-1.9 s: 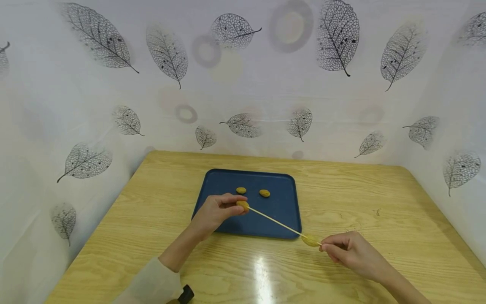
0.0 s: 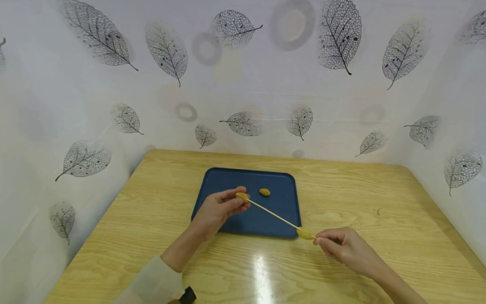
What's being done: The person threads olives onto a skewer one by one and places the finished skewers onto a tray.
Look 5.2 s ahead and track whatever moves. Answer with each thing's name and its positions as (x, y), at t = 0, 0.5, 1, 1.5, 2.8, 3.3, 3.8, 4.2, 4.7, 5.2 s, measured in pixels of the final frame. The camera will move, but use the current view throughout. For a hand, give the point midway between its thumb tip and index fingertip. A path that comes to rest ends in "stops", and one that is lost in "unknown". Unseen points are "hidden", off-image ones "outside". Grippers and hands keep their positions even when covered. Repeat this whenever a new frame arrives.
wooden skewer: (278, 216) (277, 216) (276, 216) (275, 216) (271, 215) (269, 214) stops
yellow-green olive: (305, 233) (304, 233) (303, 234) (301, 234) (298, 233) (296, 233) stops
left hand: (244, 195) (244, 195) (244, 198) (245, 198) (247, 201) (247, 201) (248, 203) (248, 205) stops
right hand: (315, 244) (314, 244) (313, 245) (312, 245) (308, 245) (307, 246) (305, 245) stops

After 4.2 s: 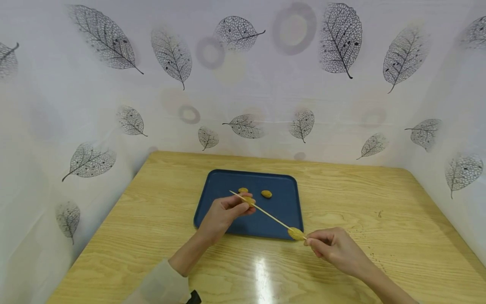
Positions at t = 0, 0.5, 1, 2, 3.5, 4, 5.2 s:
wooden skewer: (270, 215) (269, 216) (269, 216) (268, 217) (265, 216) (265, 215) (259, 214)
yellow-green olive: (296, 234) (295, 234) (295, 235) (293, 235) (291, 235) (290, 234) (286, 232)
yellow-green olive: (249, 201) (250, 201) (251, 204) (253, 206) (255, 208) stops
left hand: (251, 205) (252, 206) (254, 208) (255, 210) (258, 212) stops
right hand: (305, 246) (305, 246) (304, 246) (303, 249) (301, 248) (301, 247) (295, 244)

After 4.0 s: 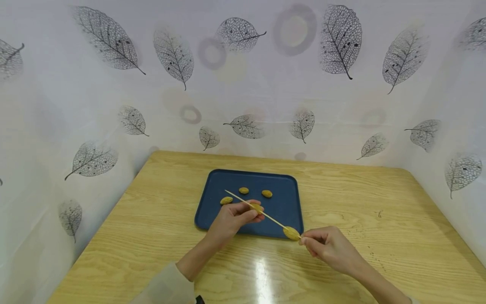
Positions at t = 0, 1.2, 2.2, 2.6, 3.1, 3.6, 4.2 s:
wooden skewer: (266, 215) (260, 213) (257, 212) (257, 211) (255, 210) (253, 209) (252, 208)
yellow-green olive: (291, 233) (287, 231) (283, 230) (283, 229) (281, 229) (280, 228) (278, 227)
right hand: (301, 246) (295, 243) (293, 243) (293, 242) (291, 242) stops

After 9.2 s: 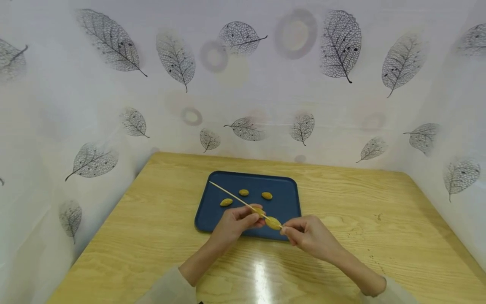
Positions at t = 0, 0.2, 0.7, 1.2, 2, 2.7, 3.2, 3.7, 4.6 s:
wooden skewer: (247, 204) (248, 205) (254, 206) (259, 204) (301, 199) (305, 200) (304, 201) (304, 201) (297, 209)
yellow-green olive: (273, 223) (275, 223) (280, 223) (284, 222) (321, 220) (326, 221) (325, 221) (325, 221) (323, 228)
yellow-green olive: (259, 213) (260, 212) (265, 212) (269, 212) (308, 207) (312, 207) (311, 207) (311, 209) (307, 216)
yellow-green olive: (267, 195) (267, 195) (267, 195) (267, 195) (267, 195) (267, 195) (267, 195) (269, 197) (248, 190)
left hand: (262, 215) (263, 214) (267, 214) (271, 213) (264, 194) (267, 192) (268, 194) (269, 196) (249, 190)
right hand: (283, 237) (283, 236) (289, 235) (293, 233) (330, 231) (336, 234) (336, 234) (336, 235) (335, 239)

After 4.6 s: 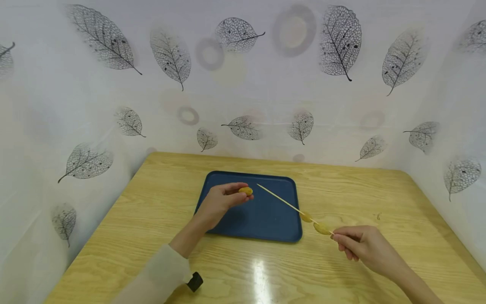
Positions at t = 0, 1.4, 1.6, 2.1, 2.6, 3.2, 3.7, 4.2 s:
wooden skewer: (296, 209) (288, 218) (286, 219) (284, 220) (283, 220) (281, 220) (279, 220) (277, 218)
yellow-green olive: (322, 229) (314, 235) (314, 236) (311, 240) (311, 239) (308, 238) (306, 237) (304, 236)
yellow-green olive: (306, 217) (297, 224) (296, 226) (294, 229) (293, 228) (291, 227) (288, 227) (286, 225)
left hand: (247, 191) (243, 194) (243, 193) (243, 195) (244, 196) (246, 198) (247, 199) (248, 201)
right hand: (334, 240) (325, 244) (324, 244) (322, 249) (321, 248) (317, 247) (314, 245) (312, 243)

